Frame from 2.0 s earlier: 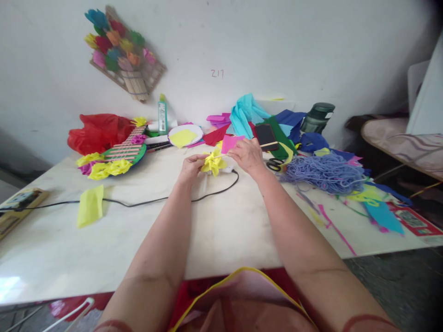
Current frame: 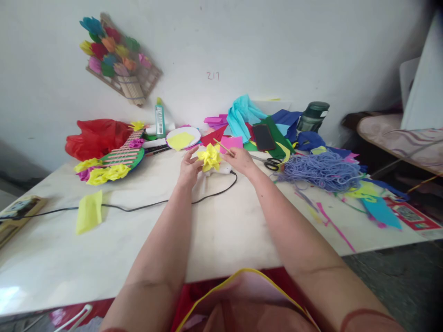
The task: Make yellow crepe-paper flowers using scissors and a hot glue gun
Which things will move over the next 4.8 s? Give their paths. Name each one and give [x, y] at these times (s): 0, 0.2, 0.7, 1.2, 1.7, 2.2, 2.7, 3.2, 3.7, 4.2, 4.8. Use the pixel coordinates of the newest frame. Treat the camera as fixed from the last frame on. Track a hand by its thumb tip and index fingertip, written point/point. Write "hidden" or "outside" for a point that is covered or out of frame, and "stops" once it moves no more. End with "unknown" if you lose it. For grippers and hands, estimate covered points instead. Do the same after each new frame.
yellow crepe-paper flower: [210, 158] [210, 157] [215, 159] [215, 164] [213, 167] [205, 162] [205, 163] [211, 164] [213, 167] [213, 167] [214, 171]
thin wooden stick: [226, 148] [223, 150] [227, 150] [228, 146] [223, 151] [223, 156] [220, 155] [218, 148] [218, 153] stops
left hand: [205, 162]/[200, 146] [206, 162]/[202, 146] [211, 164]/[208, 146] [204, 153]/[207, 155] [209, 160]/[201, 166] [198, 155]/[194, 162] [198, 156]/[197, 162] [206, 156]/[200, 165] [209, 159]/[206, 165] [208, 159]/[202, 167] [212, 163]/[208, 168]
right hand: [220, 155]/[229, 160] [219, 157]/[227, 162] [224, 156]/[226, 160] [223, 156]/[226, 158] [220, 158]/[223, 162] [222, 153]/[224, 157] [222, 156]/[224, 156] [222, 152]/[220, 151] [220, 154]/[218, 155] [222, 154]/[220, 155] [218, 155]/[218, 159]

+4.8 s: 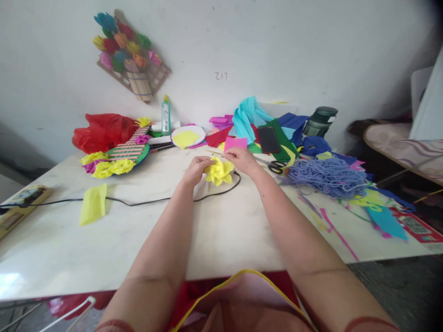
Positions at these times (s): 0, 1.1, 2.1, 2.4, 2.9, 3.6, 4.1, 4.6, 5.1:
right hand: [223, 154]/[223, 159] [217, 160]/[214, 160] [218, 161]/[213, 160] [217, 161]/[210, 159] [219, 160]/[210, 159] [216, 157]/[215, 162] [217, 158]/[217, 164] [218, 159]/[215, 160] [219, 160]/[215, 160]

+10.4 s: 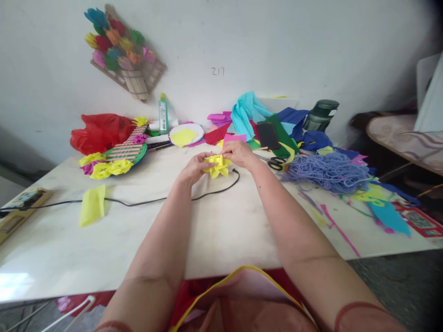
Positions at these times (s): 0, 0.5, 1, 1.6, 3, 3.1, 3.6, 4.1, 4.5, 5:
left hand: [217, 165]/[216, 157] [218, 165]/[212, 152] [218, 164]/[212, 154] [218, 165]/[213, 157] [217, 163]/[211, 151] stops

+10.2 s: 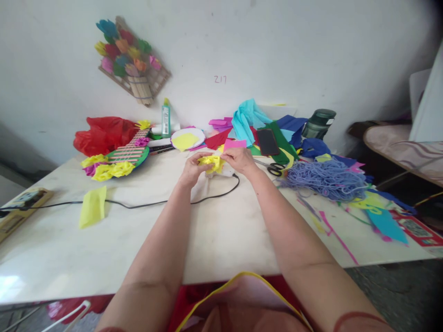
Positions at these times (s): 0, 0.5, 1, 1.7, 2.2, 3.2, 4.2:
yellow crepe-paper flower: [212, 163] [212, 161] [211, 162] [205, 159] [199, 156] stops
thin wooden stick: [221, 155] [223, 155] [227, 156] [236, 161] hidden hidden hidden
white hot glue gun: [226, 171] [226, 171] [226, 171] [226, 171] [219, 169] [226, 151] [222, 155]
left hand: [215, 166]/[211, 155] [213, 165]/[209, 155] [213, 165]/[209, 155] [208, 161]/[203, 152] [203, 158]/[197, 150] stops
right hand: [222, 156]/[220, 158] [222, 156]/[222, 158] [224, 157]/[226, 158] [237, 161]/[238, 164] [224, 168]/[223, 160] [224, 161]/[224, 158] [222, 165]/[223, 164]

